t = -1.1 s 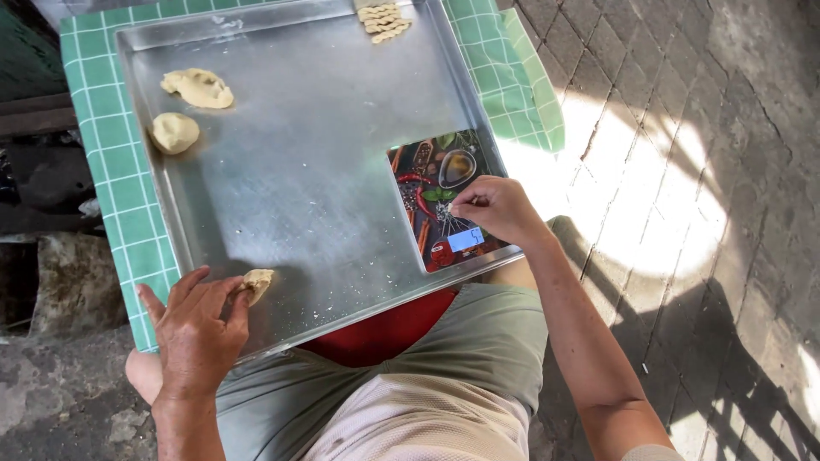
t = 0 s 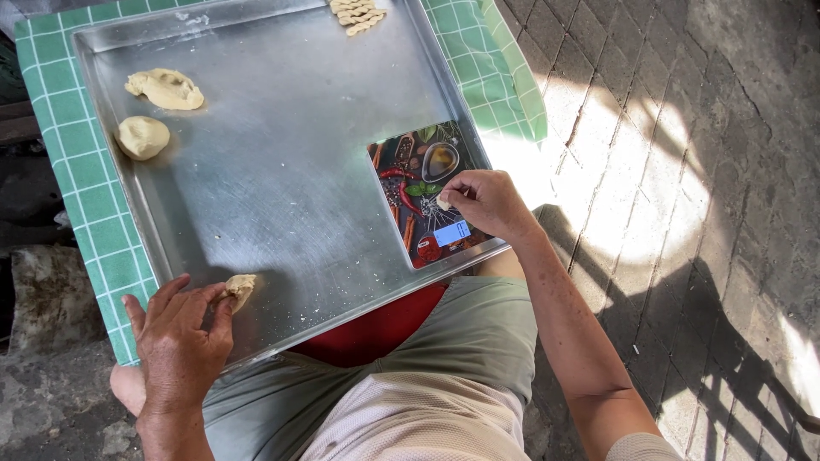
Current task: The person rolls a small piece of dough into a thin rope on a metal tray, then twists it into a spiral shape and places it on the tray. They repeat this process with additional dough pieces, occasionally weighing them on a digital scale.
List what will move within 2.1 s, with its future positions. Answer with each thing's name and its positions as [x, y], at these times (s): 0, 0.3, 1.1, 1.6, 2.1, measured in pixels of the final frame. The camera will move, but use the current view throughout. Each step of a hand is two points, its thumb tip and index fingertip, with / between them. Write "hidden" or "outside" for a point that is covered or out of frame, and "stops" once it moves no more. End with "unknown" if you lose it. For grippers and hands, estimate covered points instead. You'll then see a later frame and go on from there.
small dough piece: [443, 201] [442, 214] [442, 214] [442, 214] [399, 213]
left hand: [227, 306]/[223, 294] [226, 307]/[223, 293] [225, 306]/[222, 292] [226, 306]/[221, 292] [268, 290]/[265, 281]
right hand: [445, 192]/[442, 196] [446, 194]/[445, 198] [455, 187]/[453, 186] [455, 190]/[451, 191] [400, 212]/[398, 206]

